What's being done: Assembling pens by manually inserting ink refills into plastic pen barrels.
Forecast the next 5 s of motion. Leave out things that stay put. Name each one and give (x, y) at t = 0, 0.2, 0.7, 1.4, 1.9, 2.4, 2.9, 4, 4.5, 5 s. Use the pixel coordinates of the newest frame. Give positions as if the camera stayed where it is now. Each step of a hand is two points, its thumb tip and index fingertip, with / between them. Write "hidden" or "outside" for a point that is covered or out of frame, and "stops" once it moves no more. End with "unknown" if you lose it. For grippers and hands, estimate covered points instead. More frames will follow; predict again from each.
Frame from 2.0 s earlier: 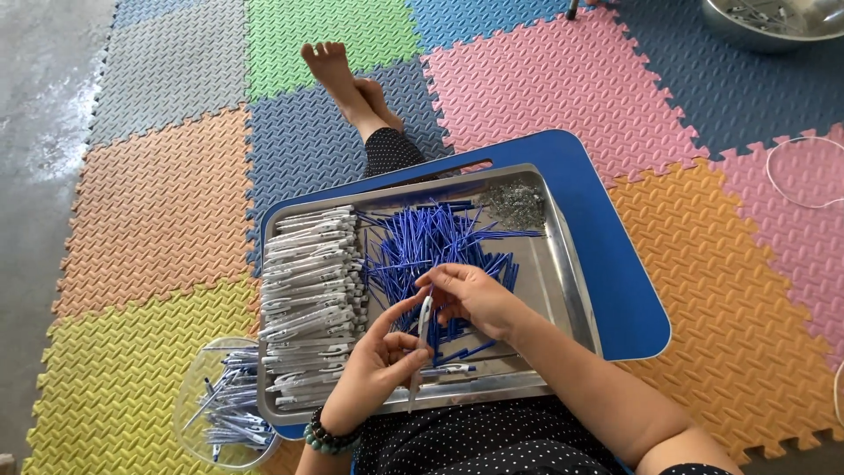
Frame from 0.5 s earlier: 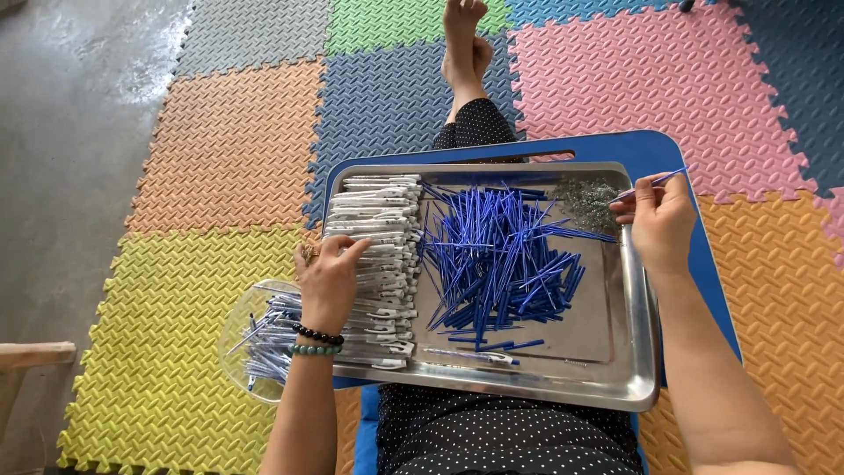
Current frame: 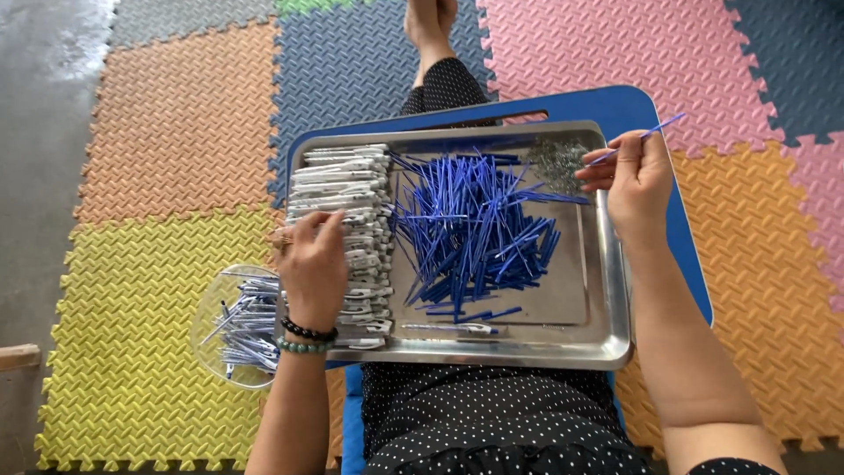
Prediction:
blue ink refill: (636, 139) (601, 155) (576, 190) (500, 258) (500, 269) hidden hidden hidden hidden hidden
white pen barrel: (452, 327) (452, 327) (453, 311) (451, 289) (457, 281) (439, 283) (453, 313) (430, 336) (367, 312) (411, 279)
blue ink refill: hidden hidden hidden hidden hidden hidden (464, 254) (468, 264) (546, 222) (530, 254)
left hand: (342, 238)/(353, 219) (435, 292)/(444, 288) (459, 314)/(469, 299) (446, 289)/(452, 264) (455, 285)/(449, 258) (429, 286)/(428, 257) (456, 318)/(468, 290) (441, 312)/(463, 289) (365, 302)/(373, 268) (419, 261)/(427, 256)
right hand: (633, 135)/(617, 145) (579, 159)/(587, 157) (538, 203)/(545, 198) (455, 278)/(467, 268) (448, 273)/(458, 269) (470, 277)/(469, 212) (468, 237)/(458, 246) (480, 243)/(465, 241) (542, 170)/(538, 171) (453, 233)/(430, 247)

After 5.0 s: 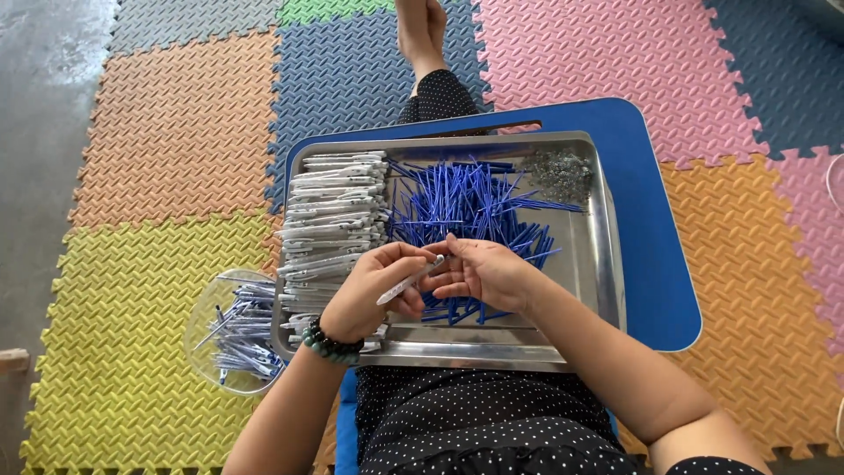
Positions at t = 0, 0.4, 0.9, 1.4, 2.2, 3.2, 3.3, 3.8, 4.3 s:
steel tray of pen parts: (446, 251) (446, 251) (446, 251) (454, 250) (491, 107) outside outside outside outside
white pen barrel: (410, 280) (335, 264) hidden hidden hidden hidden hidden hidden hidden
blue ink refill: (527, 259) (535, 297) (535, 297) (535, 297) hidden hidden hidden hidden hidden
left hand: (419, 261)/(426, 256) (348, 267)/(350, 253) (332, 303)/(315, 268) (257, 284)/(276, 275) (264, 147)/(269, 105) (306, 2)/outside (277, 1)/outside (217, 109)/(202, 110) (228, 134)/(212, 136)
right hand: (453, 235)/(430, 249) (548, 177)/(535, 167) (617, 226)/(633, 198) (608, 253)/(614, 251) (654, 143)/(632, 152) (613, 57)/(615, 56) (613, 61)/(613, 61) (584, 61)/(581, 62) (566, 69)/(562, 77)

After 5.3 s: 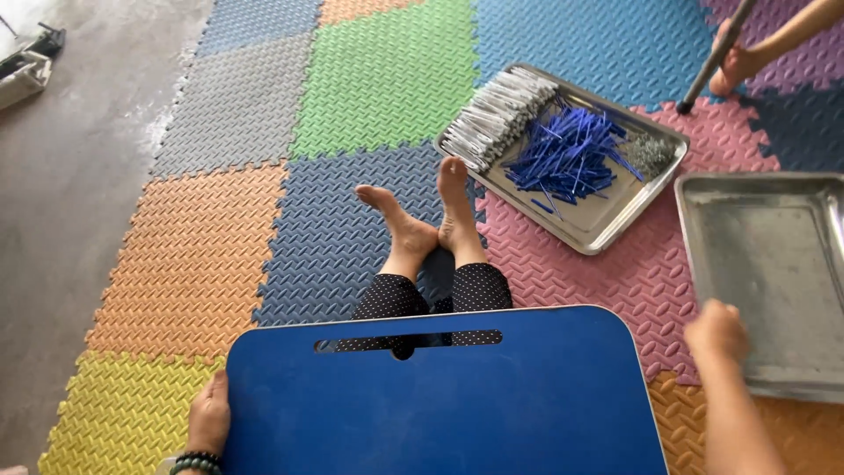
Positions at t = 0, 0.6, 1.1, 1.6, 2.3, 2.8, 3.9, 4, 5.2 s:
plain steel tray: (775, 280) (508, 312) hidden hidden outside stops
blue lap desk: (442, 416) outside outside outside outside outside outside outside outside
bunch of assembled pens: hidden hidden (201, 367) (274, 441) outside outside outside outside outside
left hand: (221, 374)/(233, 375) (30, 392)/(49, 376) (188, 383)/(175, 393) (298, 454)/(241, 459) outside/(205, 467) outside outside outside outside
right hand: (700, 325)/(707, 319) (603, 451)/(600, 429) unknown

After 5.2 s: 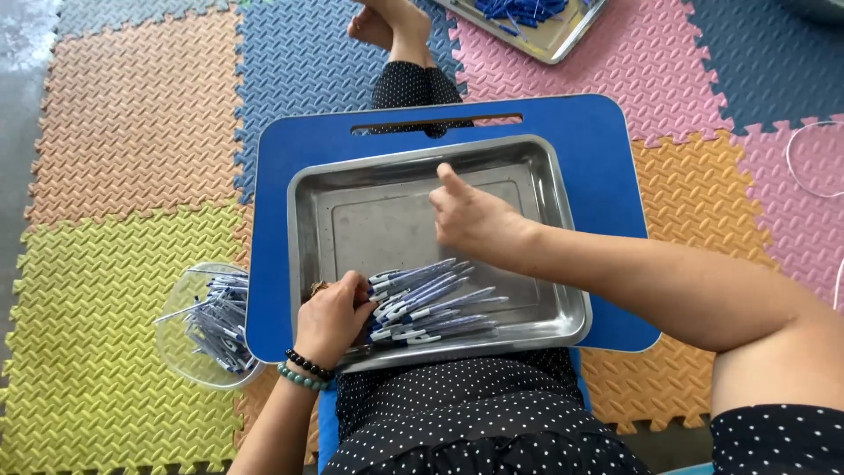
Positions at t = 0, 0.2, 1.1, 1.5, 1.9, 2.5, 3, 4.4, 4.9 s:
white and blue pen: (448, 218) (489, 183) (492, 192) (484, 202) (479, 206) (477, 208) (453, 263) (449, 270) (449, 270)
white and blue pen: hidden hidden (424, 242) (435, 252) (437, 251) (433, 245) (415, 242) (405, 269) (398, 274)
left hand: (372, 308)/(360, 291) (374, 307)/(366, 294) (420, 230)/(423, 216) (427, 242)/(430, 218) (427, 243)/(427, 217) (419, 236)/(418, 212) (406, 234)/(409, 210) (394, 243)/(405, 234) (387, 244)/(396, 229)
right hand: (472, 207)/(469, 214) (500, 169)/(500, 180) (459, 198)/(460, 200) (444, 217)/(450, 214) (438, 224)/(444, 221) (441, 224)/(446, 209) (464, 277)/(445, 254) (423, 206)/(411, 217) (440, 192)/(429, 196)

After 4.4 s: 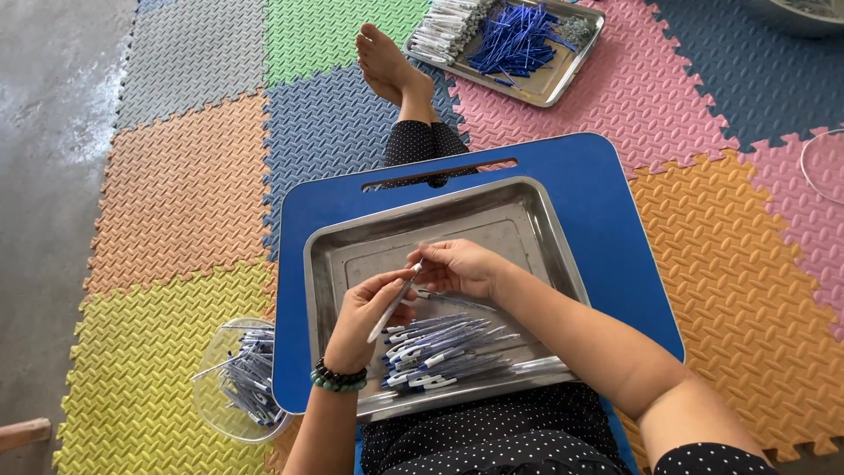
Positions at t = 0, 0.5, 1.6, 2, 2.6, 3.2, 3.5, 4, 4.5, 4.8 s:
white and blue pen: (455, 300) (455, 300) (455, 300) (455, 300) (454, 309) (463, 289) (454, 282) (440, 284) (428, 288) (434, 291)
white and blue pen: (394, 301) (389, 309) (358, 245) (363, 265) stops
blue ink refill: hidden (438, 232) (528, 169) (500, 204) (479, 189) (512, 183) (515, 179) (474, 216) (463, 242) (460, 245)
short blue pen plunger: (423, 257) hidden (421, 264) (431, 255) (439, 267) stops
left hand: (397, 280)/(408, 271) (390, 282)/(398, 267) (382, 247)/(381, 245) (427, 263)/(425, 252) (430, 316)/(430, 299) (444, 299)/(438, 292) (434, 285)/(433, 277) (421, 255)/(433, 244) (417, 267)/(422, 251) (423, 270)/(428, 253)
right hand: (423, 242)/(413, 254) (437, 228)/(428, 233) (515, 180)/(520, 181) (496, 212)/(498, 208) (472, 204)/(476, 200) (497, 198)/(500, 197) (502, 194)/(502, 194) (472, 214)/(463, 224) (447, 253)/(450, 248) (437, 261)/(445, 252)

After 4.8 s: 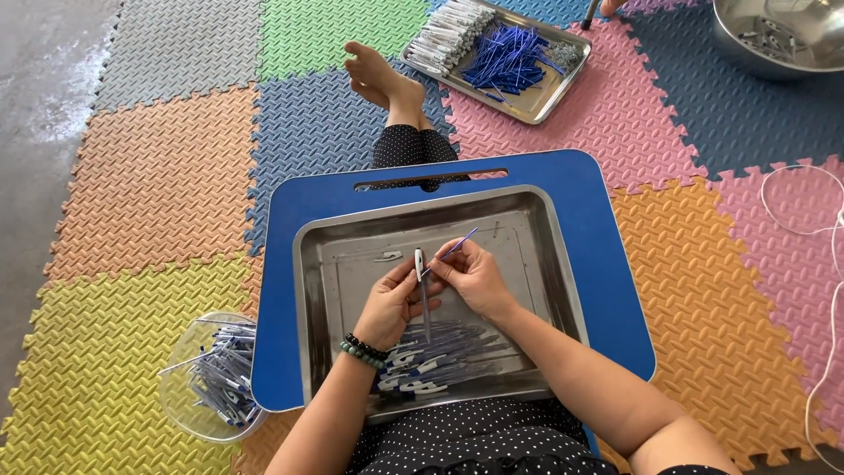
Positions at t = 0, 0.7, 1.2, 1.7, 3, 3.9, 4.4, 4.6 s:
blue ink refill: (451, 249) (452, 254) (456, 252) (488, 227) (475, 232) (464, 248) (460, 256) (455, 263)
left hand: (412, 273)/(418, 257) (425, 287)/(423, 256) (422, 284)/(419, 253) (433, 288)/(441, 277) (410, 263)/(411, 238) (421, 273)/(430, 254) stops
right hand: (428, 264)/(436, 255) (427, 272)/(436, 261) (429, 267)/(437, 259) (460, 239)/(464, 235) (453, 248)/(448, 242) (429, 265)/(433, 259) (428, 271)/(433, 263) (425, 274)/(431, 266)

